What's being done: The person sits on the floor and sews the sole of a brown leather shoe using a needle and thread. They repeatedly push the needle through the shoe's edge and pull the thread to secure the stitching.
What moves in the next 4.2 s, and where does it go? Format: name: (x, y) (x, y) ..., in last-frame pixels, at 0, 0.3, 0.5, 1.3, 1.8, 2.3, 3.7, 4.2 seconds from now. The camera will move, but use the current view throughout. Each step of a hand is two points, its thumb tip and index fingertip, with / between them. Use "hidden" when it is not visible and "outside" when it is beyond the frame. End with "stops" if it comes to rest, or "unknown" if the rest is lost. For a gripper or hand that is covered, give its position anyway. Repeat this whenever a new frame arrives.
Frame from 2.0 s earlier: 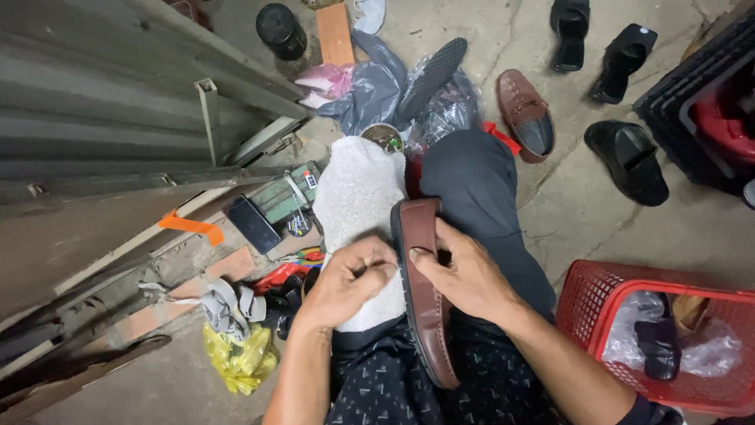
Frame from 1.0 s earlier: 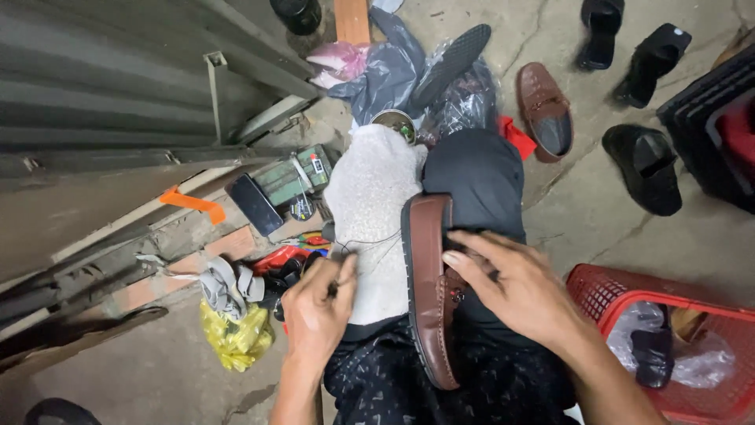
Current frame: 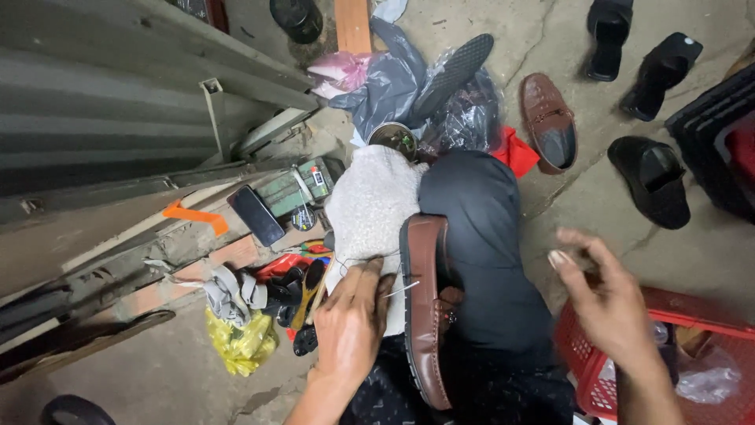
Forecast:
brown leather loafer: (426, 309) (426, 309) (428, 313) (439, 317) (439, 317) (439, 317) (459, 308) (445, 309)
sewing awl needle: (395, 293) (401, 285) (361, 306) (255, 300) (387, 289) (379, 296) (417, 314) (401, 300)
black thread: (368, 257) (373, 248) (389, 259) (375, 264) (404, 256) (408, 267) (361, 264) (361, 264)
left hand: (388, 277)/(378, 262) (388, 272)/(393, 254) (385, 298)/(381, 304) (268, 302)/(262, 298) (391, 275)/(398, 273) (402, 275)/(409, 274) (388, 349)/(406, 322) (375, 334)/(393, 305)
right hand: (558, 261)/(556, 240) (455, 281)/(441, 255) (440, 277)/(442, 273) (526, 289)/(527, 296) (526, 245)/(523, 264) (562, 251)/(558, 267) (468, 323)/(451, 307) (441, 317)/(430, 294)

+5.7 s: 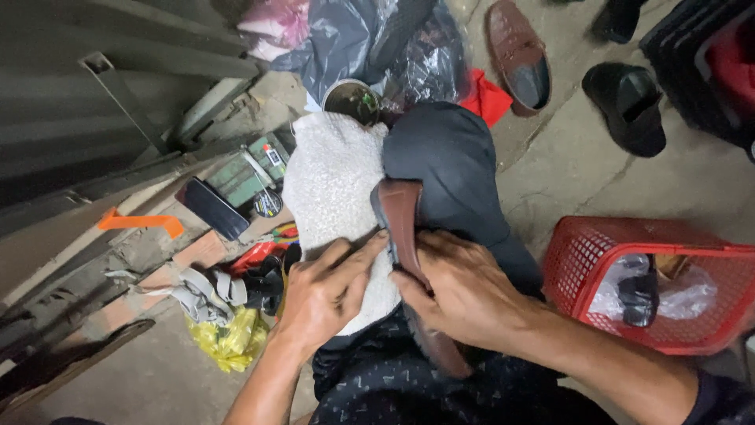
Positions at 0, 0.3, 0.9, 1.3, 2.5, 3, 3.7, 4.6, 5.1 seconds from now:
brown leather loafer: (413, 272) (398, 305) (398, 305) (407, 307) (412, 303) (416, 302) (410, 300) (437, 306) (419, 310)
sewing awl needle: (386, 242) (350, 268) (350, 276) (366, 271) (309, 283) (323, 301) (350, 334) (390, 317) (246, 369)
black thread: (336, 241) (467, 226) (444, 270) (359, 235) (344, 248) (353, 238) (343, 246) (341, 240) (341, 240)
left hand: (361, 260)/(381, 235) (344, 281)/(348, 270) (350, 287)/(354, 280) (367, 283)/(368, 270) (320, 288)/(298, 288) (321, 293)/(340, 306) (363, 304)/(368, 326) (365, 296)/(364, 267) (250, 331)/(254, 325)
right hand: (395, 276)/(408, 269) (516, 208)/(512, 226) (483, 316)/(468, 319) (416, 253)/(410, 256) (422, 242)/(413, 214) (498, 257)/(476, 228) (400, 232)/(420, 254) (448, 237)/(424, 233) (417, 254)/(425, 275)

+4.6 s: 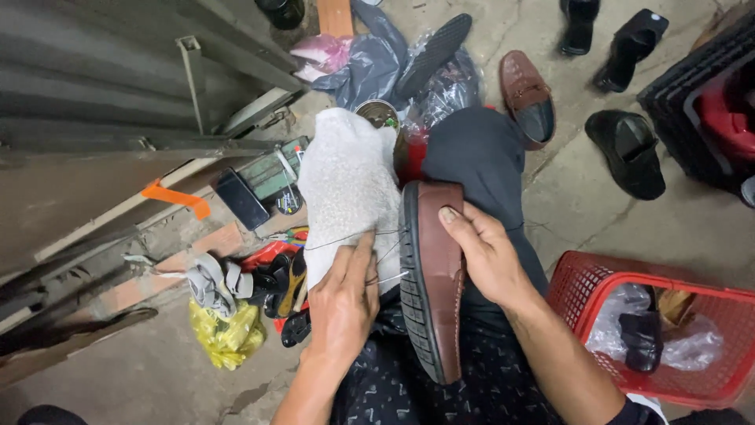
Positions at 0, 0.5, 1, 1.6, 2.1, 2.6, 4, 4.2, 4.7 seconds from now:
brown leather loafer: (432, 281) (415, 279) (415, 275) (432, 272) (414, 282) (410, 275) stops
sewing awl needle: (387, 279) (252, 307) (206, 313) (337, 282) (320, 289) (336, 265) (347, 282) (352, 286) (356, 284)
black thread: (350, 237) (350, 234) (353, 229) (364, 223) (355, 222) (364, 213) (312, 250) (310, 251) (301, 247)
left hand: (367, 258)/(370, 229) (262, 273)/(266, 271) (193, 294)/(195, 303) (355, 262)/(346, 229) (352, 271)/(355, 280) (362, 245)/(360, 227) (362, 270)/(372, 247) (370, 268)/(374, 245) (375, 260)/(380, 243)
right hand: (446, 212)/(426, 212) (417, 221)/(423, 246) (457, 227)/(484, 252) (436, 283)/(441, 245) (412, 261)/(422, 278) (498, 256)/(500, 279) (497, 228)/(489, 210) (436, 237)/(435, 243) (496, 220)/(496, 236)

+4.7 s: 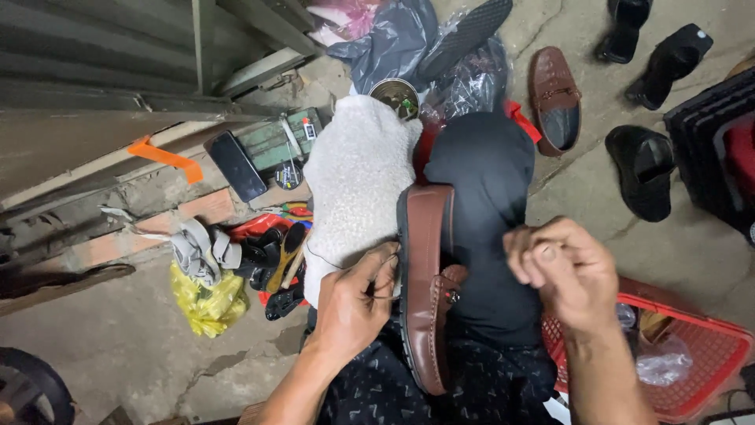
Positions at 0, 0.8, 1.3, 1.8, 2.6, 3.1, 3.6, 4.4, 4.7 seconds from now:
brown leather loafer: (427, 288) (427, 288) (442, 277) (450, 274) (444, 268) (438, 267) (437, 266) (435, 259) (434, 256)
sewing awl needle: (369, 289) (348, 269) (318, 278) (343, 271) (401, 249) (398, 252) (401, 251) (418, 235) (421, 230)
black thread: (324, 256) (392, 235) (365, 227) stops
left hand: (392, 267)/(398, 248) (375, 250)/(384, 237) (338, 262)/(337, 241) (355, 290)/(345, 247) (375, 281)/(390, 256) (366, 286)/(387, 259) (368, 284)/(390, 258) (385, 257)/(412, 232) (390, 254)/(415, 227)
right hand: (538, 250)/(533, 265) (496, 232)/(487, 225) (440, 287)/(450, 294) (465, 294)/(444, 272) (430, 268)/(459, 281) (425, 273)/(434, 280) (428, 273)/(464, 287) (426, 263)/(438, 270) (423, 260)/(434, 257)

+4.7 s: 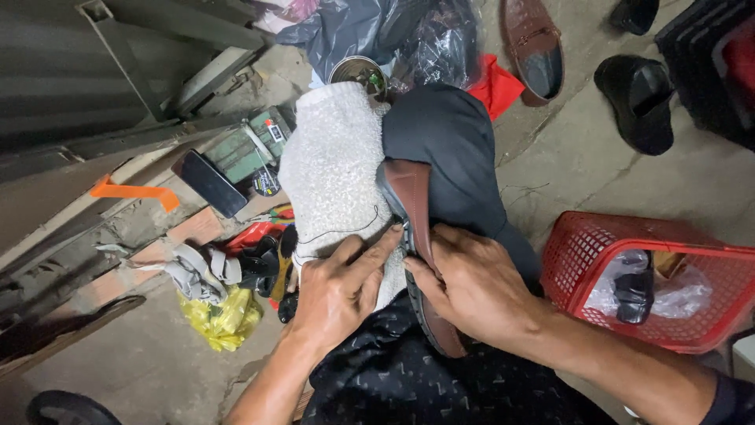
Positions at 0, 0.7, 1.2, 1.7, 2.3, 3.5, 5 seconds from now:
brown leather loafer: (419, 254) (407, 287) (407, 287) (414, 290) (421, 282) (415, 273) (424, 289)
sewing awl needle: (400, 229) (355, 260) (370, 256) (373, 255) (345, 255) (340, 298) (170, 390)
black thread: (344, 230) (332, 243) (450, 327) (345, 234) (357, 231) (342, 228) (340, 272)
left hand: (373, 260)/(393, 228) (343, 276)/(359, 265) (369, 269)/(371, 258) (382, 262)/(380, 252) (377, 262)/(333, 270) (370, 283)/(360, 306) (198, 380)/(207, 397)
right hand: (408, 262)/(420, 253) (504, 222)/(491, 204) (511, 315)/(494, 322) (422, 245)/(382, 208) (438, 222)/(415, 196) (395, 221)/(415, 188) (430, 246)/(459, 263)

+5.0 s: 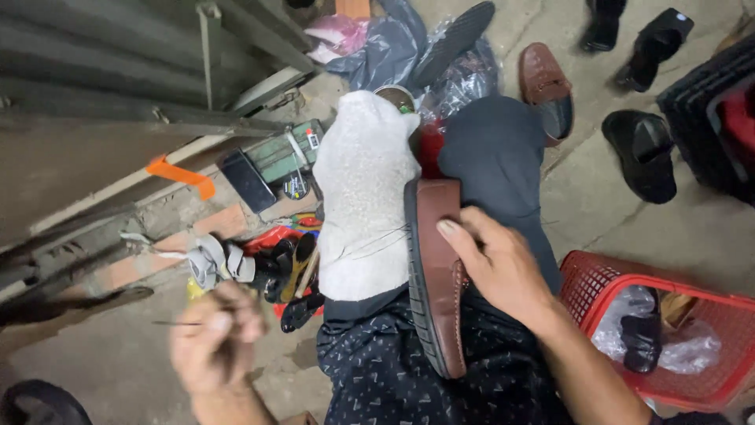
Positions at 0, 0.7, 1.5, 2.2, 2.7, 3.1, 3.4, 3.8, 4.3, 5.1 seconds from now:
brown leather loafer: (436, 277) (438, 268) (438, 268) (438, 268) (438, 268) (441, 259) (445, 258) (441, 257) (439, 257) (433, 253)
sewing awl needle: (201, 323) (228, 284) (371, 250) (385, 253) (376, 258) (354, 259) (388, 238) (405, 244) (404, 240) (415, 223)
black thread: (363, 248) (370, 238) (404, 229) (412, 236) (339, 243) (363, 221) stops
left hand: (227, 318)/(229, 340) (248, 274)/(243, 275) (386, 246)/(391, 237) (390, 248)/(390, 260) (394, 244)/(408, 228) (375, 247)/(376, 224) (378, 280)/(379, 239) (376, 278)/(394, 245) (370, 275)/(396, 241) (388, 255)/(420, 229)
right hand: (447, 229)/(471, 250) (576, 227)/(611, 263) (557, 193)/(563, 221) (624, 201)/(620, 219) (468, 243)/(462, 213) (439, 263)/(438, 263) (442, 261)/(442, 262) (439, 260)/(429, 246) (434, 260)/(425, 222) (439, 254)/(424, 207)

